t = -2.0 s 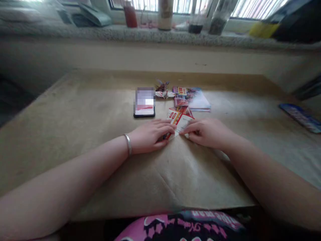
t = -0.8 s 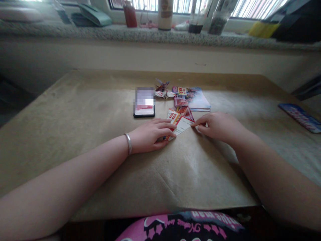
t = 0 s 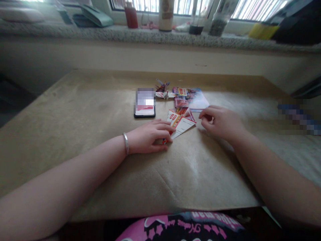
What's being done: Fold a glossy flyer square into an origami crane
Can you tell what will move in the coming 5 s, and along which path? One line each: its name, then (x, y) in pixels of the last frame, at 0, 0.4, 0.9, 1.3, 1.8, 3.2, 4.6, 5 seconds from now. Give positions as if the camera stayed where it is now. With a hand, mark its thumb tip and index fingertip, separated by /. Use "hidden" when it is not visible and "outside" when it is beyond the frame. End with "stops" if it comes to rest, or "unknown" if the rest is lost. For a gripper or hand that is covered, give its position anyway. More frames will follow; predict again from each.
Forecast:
glossy flyer square: (180, 124) (178, 123) (175, 121) (176, 122) (179, 120) (177, 122) (172, 131) (172, 132)
left hand: (167, 146)/(170, 144) (160, 141)/(173, 134) (170, 127)/(167, 129) (166, 125)/(165, 127) (164, 123)/(161, 126) (167, 128)/(162, 131) (165, 131)/(173, 128) (163, 137)/(173, 128)
right hand: (202, 121)/(198, 120) (188, 128)/(184, 129) (178, 127)/(177, 130) (187, 123)/(186, 126) (196, 120)/(195, 123) (190, 127)/(190, 127) (189, 126)/(185, 124) (187, 128)/(181, 124)

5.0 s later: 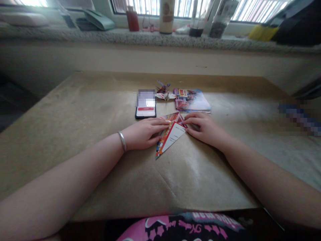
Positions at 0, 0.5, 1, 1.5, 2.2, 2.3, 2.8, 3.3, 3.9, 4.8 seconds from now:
glossy flyer square: (172, 133) (172, 133) (173, 133) (173, 134) (173, 134) (173, 134) (174, 134) (173, 132) (176, 126) (176, 125)
left hand: (163, 137)/(173, 129) (163, 140)/(172, 128) (165, 141)/(170, 124) (168, 138)/(173, 120) (166, 134)/(175, 130) (166, 134)/(174, 130) (162, 132)/(168, 135) (161, 139)/(162, 138) (162, 133)/(158, 132) (159, 129)/(160, 122)
right hand: (187, 129)/(181, 126) (186, 131)/(183, 130) (188, 134)/(189, 138) (185, 140)/(179, 139) (185, 149)/(178, 142) (185, 148)/(179, 143) (189, 144)/(183, 144) (193, 142)/(189, 142) (198, 133)/(197, 136) (190, 133)/(196, 131)

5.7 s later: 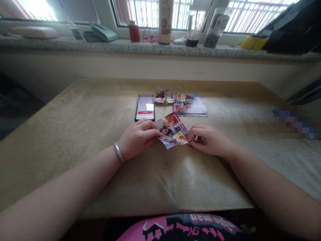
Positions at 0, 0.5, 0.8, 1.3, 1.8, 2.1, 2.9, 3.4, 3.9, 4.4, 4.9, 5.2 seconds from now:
glossy flyer square: (172, 131) (171, 132) (170, 131) (167, 130) (168, 129) (167, 127) stops
left hand: (158, 135)/(161, 136) (161, 142)/(167, 140) (165, 153)/(171, 142) (164, 153)/(164, 151) (160, 149)/(160, 150) (157, 146)/(158, 149) (162, 138)/(158, 140) (158, 134)/(155, 136) (158, 131)/(154, 133) (158, 131)/(154, 132) (157, 130)/(154, 131) (159, 142)/(160, 139)
right hand: (192, 142)/(192, 144) (190, 141)/(188, 142) (186, 139)/(186, 141) (183, 143)/(176, 142) (183, 145)/(181, 147) (180, 144)/(178, 142) (181, 138)/(179, 138) (179, 137)/(174, 136) (179, 141)/(175, 140) (178, 140)/(174, 139) stops

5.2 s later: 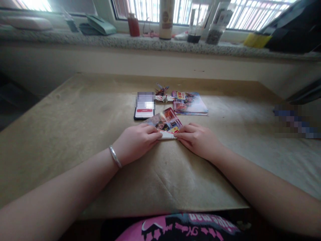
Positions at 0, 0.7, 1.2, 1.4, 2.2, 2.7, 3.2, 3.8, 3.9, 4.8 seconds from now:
left hand: (159, 140)/(160, 138) (158, 137)/(162, 134) (160, 138)/(164, 134) (160, 138)/(163, 135) (164, 139)/(166, 133) (163, 139)/(167, 133) (168, 145)/(172, 134) stops
right hand: (179, 139)/(174, 137) (179, 137)/(175, 137) (179, 137)/(175, 136) (178, 137)/(174, 136) (180, 137)/(176, 136) (182, 137)/(179, 137) (187, 137)/(182, 138) (192, 137)/(182, 139) (193, 136)/(183, 138) (199, 136)/(192, 141)

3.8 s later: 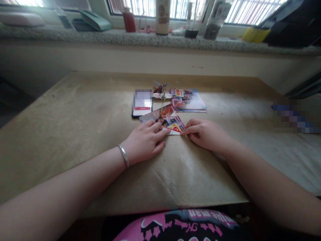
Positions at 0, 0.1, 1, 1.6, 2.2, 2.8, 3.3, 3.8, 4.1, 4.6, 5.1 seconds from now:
left hand: (165, 142)/(170, 132) (165, 143)/(170, 132) (164, 143)/(169, 132) (165, 142)/(169, 132) (165, 142)/(169, 132) (165, 147)/(170, 132) (164, 151)/(170, 136) (159, 148)/(166, 137) (157, 146)/(165, 136) (153, 143)/(161, 138) (146, 143)/(154, 140)
right hand: (190, 134)/(181, 136) (191, 134)/(182, 136) (197, 133)/(191, 138) (191, 134)/(182, 137) (185, 136)/(174, 136) (181, 135)/(169, 136) (184, 134)/(171, 137) stops

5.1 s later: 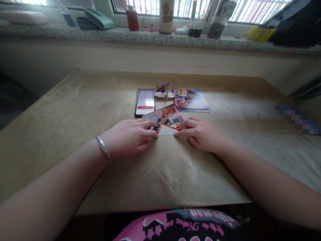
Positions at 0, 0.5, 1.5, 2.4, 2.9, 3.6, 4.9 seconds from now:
glossy flyer square: (168, 121) (167, 121) (167, 120) (168, 121) (168, 122) (172, 125) (181, 129)
left hand: (148, 141)/(157, 139) (141, 137)/(149, 140) (160, 133)/(155, 135) (163, 133)/(158, 133) (162, 132)/(155, 134) (162, 135)/(163, 134) (163, 138)/(170, 135)
right hand: (188, 134)/(174, 136) (188, 134)/(174, 136) (179, 135)/(178, 134) (185, 133)/(183, 135) (190, 130)/(189, 132) (196, 125)/(196, 126) (197, 118)/(192, 118)

